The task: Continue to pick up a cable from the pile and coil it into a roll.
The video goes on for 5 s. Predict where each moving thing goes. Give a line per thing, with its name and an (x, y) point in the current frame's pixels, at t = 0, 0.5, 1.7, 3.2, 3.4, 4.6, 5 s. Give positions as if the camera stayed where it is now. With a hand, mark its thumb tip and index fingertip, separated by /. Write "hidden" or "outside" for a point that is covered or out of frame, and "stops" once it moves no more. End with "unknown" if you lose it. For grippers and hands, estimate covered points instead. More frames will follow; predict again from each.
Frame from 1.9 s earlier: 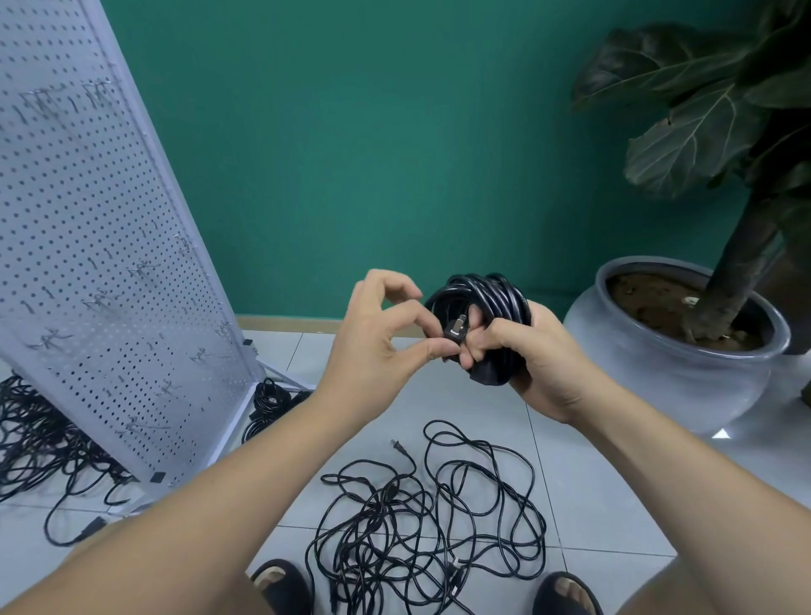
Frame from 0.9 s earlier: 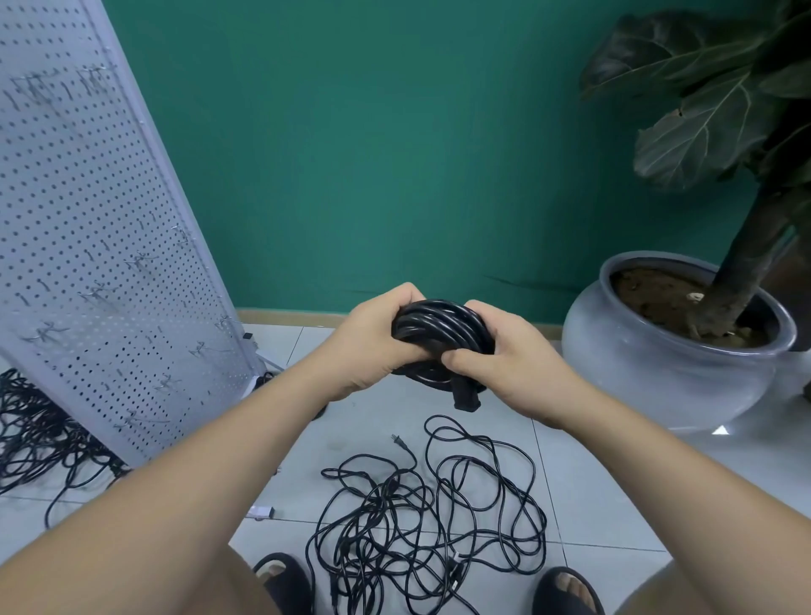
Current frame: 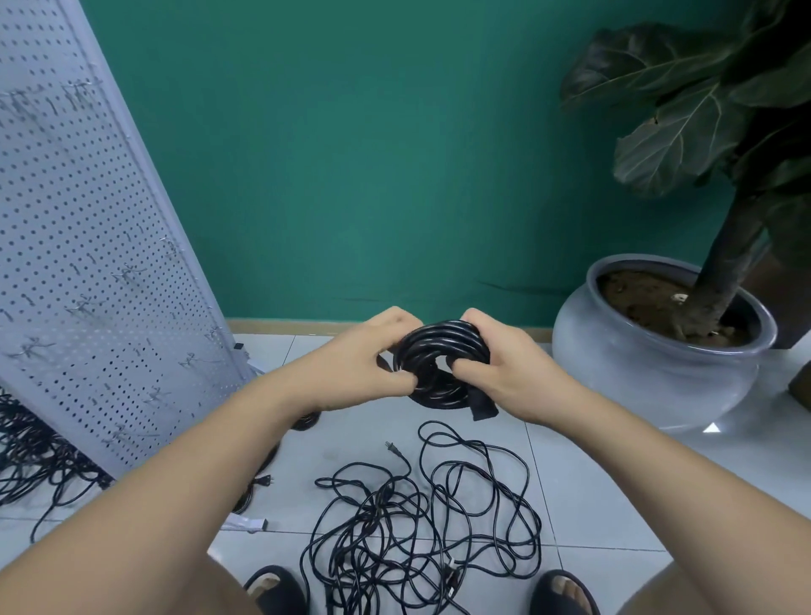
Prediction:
black power cable with flat-prong plug: (441, 363) (442, 369) (468, 345) (433, 355) (436, 367) (439, 374) (415, 389)
left hand: (413, 378)/(436, 352) (404, 385)/(397, 369) (423, 370)/(433, 374) (429, 352)/(426, 293) (428, 367)/(427, 327) (408, 386)/(434, 337) (427, 356)/(422, 365)
right hand: (458, 362)/(466, 353) (459, 362)/(469, 355) (485, 331)/(496, 335) (444, 356)/(443, 346) (446, 369)/(451, 360) (448, 379)/(463, 370) (431, 396)/(447, 384)

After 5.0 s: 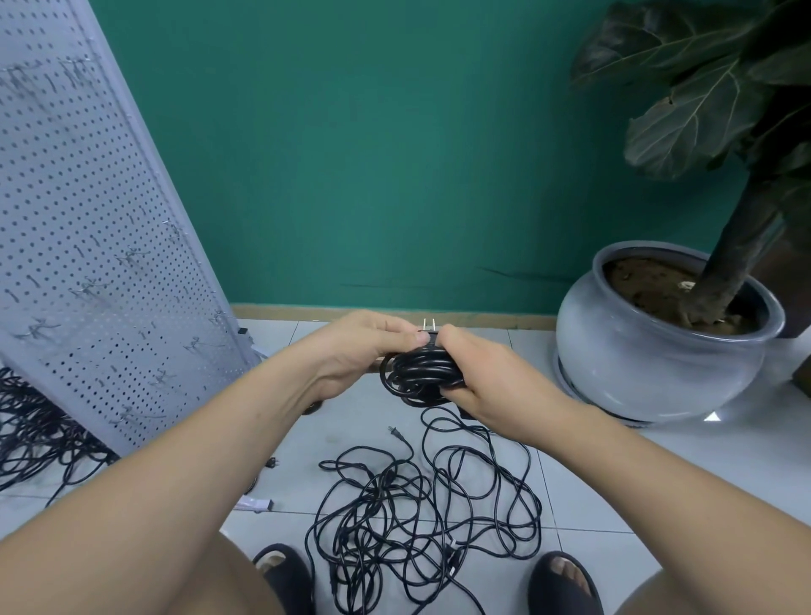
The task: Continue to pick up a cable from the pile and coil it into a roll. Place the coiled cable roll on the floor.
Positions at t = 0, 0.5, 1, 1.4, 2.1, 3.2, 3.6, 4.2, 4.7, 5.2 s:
black power cable with flat-prong plug: (421, 372) (420, 366) (418, 365) (440, 350) (314, 336) (304, 418) stops
left hand: (432, 339)/(427, 348) (407, 305)/(410, 324) (396, 292)/(403, 309) (416, 321)/(410, 313) (301, 340)/(295, 340) (289, 423)/(278, 418) (330, 418)/(328, 413) (412, 455)/(412, 454) (403, 445)/(411, 431) (382, 446)/(382, 443)
right hand: (436, 379)/(453, 367) (432, 374)/(451, 360) (430, 372)/(447, 363) (455, 352)/(461, 342) (320, 330)/(327, 316) (316, 409)/(325, 410) (380, 407)/(378, 409) (467, 435)/(478, 440) (476, 438)/(473, 442) (432, 438)/(427, 438)

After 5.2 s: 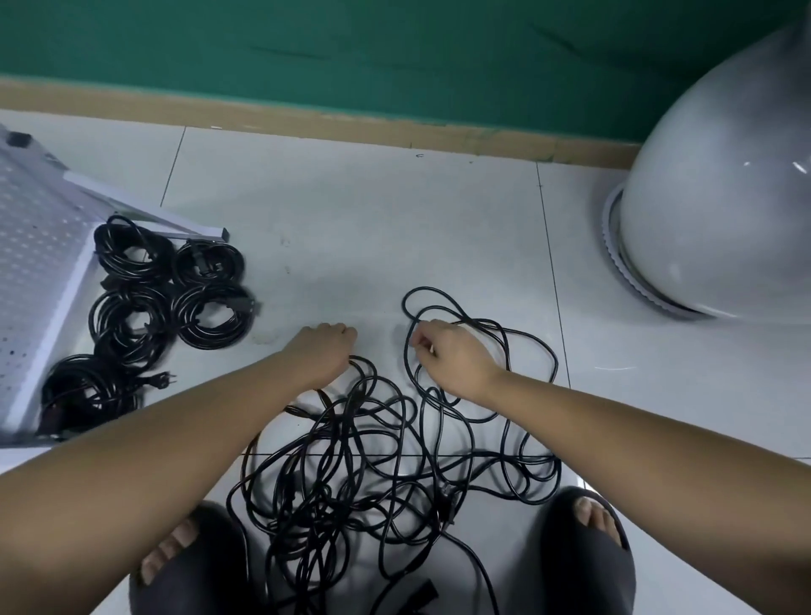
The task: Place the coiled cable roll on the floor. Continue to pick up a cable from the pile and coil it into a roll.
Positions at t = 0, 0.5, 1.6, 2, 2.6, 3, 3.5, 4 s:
black power cable: (332, 444) (338, 399) hidden hidden hidden hidden hidden hidden
left hand: (344, 352)/(343, 345) (380, 258)/(370, 252) unknown
right hand: (424, 349)/(416, 348) (408, 248)/(385, 305) unknown

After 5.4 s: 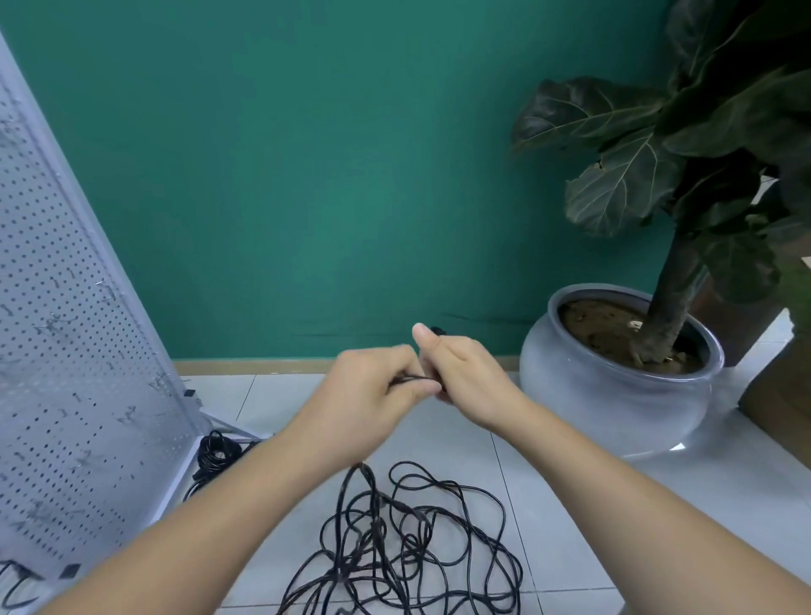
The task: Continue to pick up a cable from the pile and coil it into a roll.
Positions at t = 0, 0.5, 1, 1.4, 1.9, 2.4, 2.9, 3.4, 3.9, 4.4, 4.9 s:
black power cable: (413, 378) (400, 377) (482, 382) (451, 396) (413, 406) (457, 360) (449, 373) (424, 389) (450, 336) (440, 337) (417, 403)
left hand: (431, 385)/(413, 395) (386, 316)/(371, 346) (480, 435)/(472, 479) (458, 407)/(443, 429) (403, 354)/(370, 363) (466, 401)/(460, 450) (452, 406)/(434, 428) (401, 373)/(372, 363) (430, 380)/(426, 423) (449, 422)/(439, 444) (412, 394)/(389, 397)
right hand: (419, 325)/(444, 380) (387, 331)/(405, 392) (476, 269)/(472, 327) (440, 321)/(456, 377) (391, 340)/(413, 413) (449, 274)/(453, 336) (418, 333)/(458, 380) (378, 390)/(431, 408) (417, 287)/(457, 331) (393, 330)/(443, 359) (385, 343)/(418, 404)

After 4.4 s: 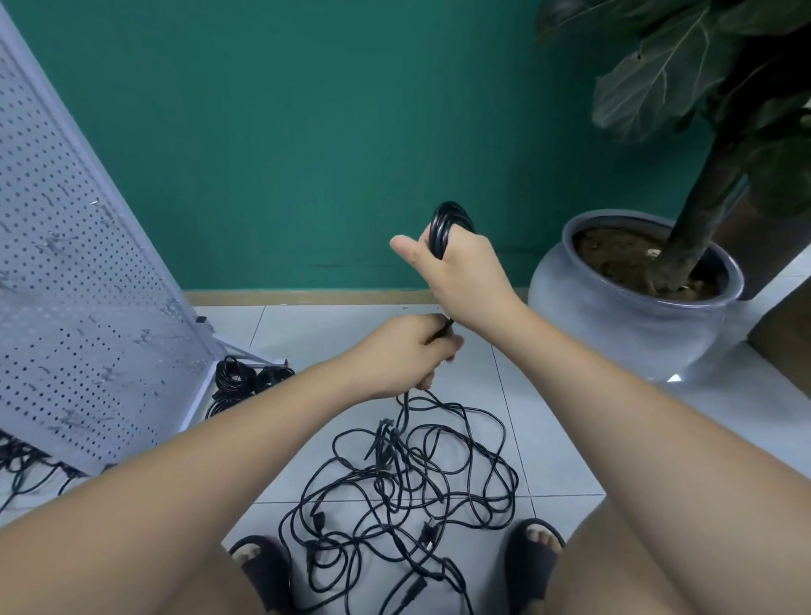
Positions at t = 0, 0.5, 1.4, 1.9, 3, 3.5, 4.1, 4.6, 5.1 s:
black power cable: (447, 247) (423, 314) (440, 255) (448, 250) (448, 263) (459, 261) (406, 325) (398, 315) (406, 291)
left hand: (455, 336)/(444, 356) (418, 305)/(394, 308) (436, 318)/(440, 351) (406, 367)/(433, 344) (423, 303)/(429, 327) (454, 336)/(447, 359) (391, 289)/(377, 275) (375, 273)/(359, 248) (373, 261)/(360, 261)
right hand: (398, 238)/(451, 270) (389, 251)/(423, 314) (406, 199)/(437, 260) (417, 200)/(446, 254) (417, 186)/(434, 247) (424, 222)/(452, 276) (391, 248)/(388, 334) (357, 321)/(378, 348) (364, 319)/(412, 296)

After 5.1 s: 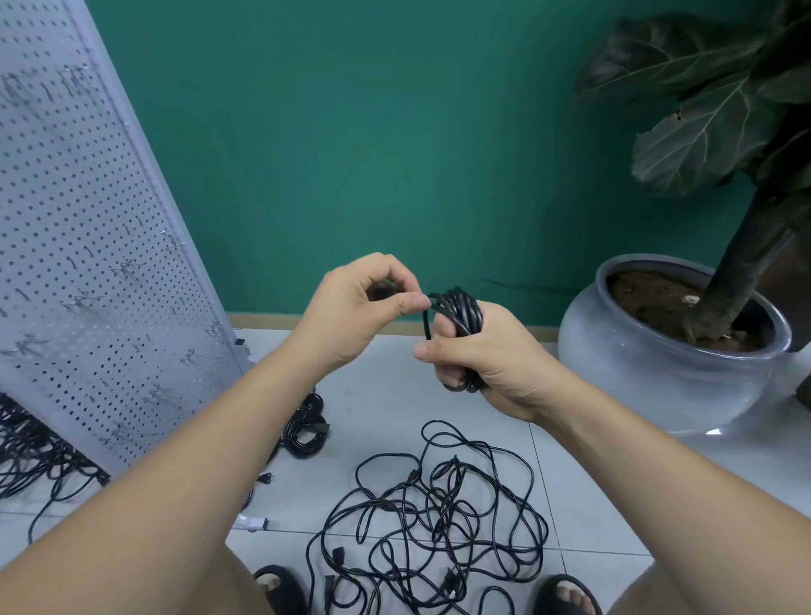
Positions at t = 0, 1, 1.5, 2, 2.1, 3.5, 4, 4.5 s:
black power cable: (456, 332) (451, 333) (436, 333) (446, 330) (443, 332) (438, 354) (453, 337) (446, 354)
left hand: (425, 302)/(412, 301) (446, 326)/(440, 309) (421, 322)/(411, 316) (443, 330)/(432, 309) (442, 335)/(431, 300) (424, 334)/(426, 331) (418, 291)/(427, 294) (435, 317)/(429, 310)
right hand: (415, 357)/(463, 338) (441, 311)/(450, 331) (429, 326)/(449, 326) (450, 313)/(465, 320) (448, 313)/(464, 320) (441, 334)/(459, 339) (456, 322)/(468, 322) (446, 338)/(463, 339)

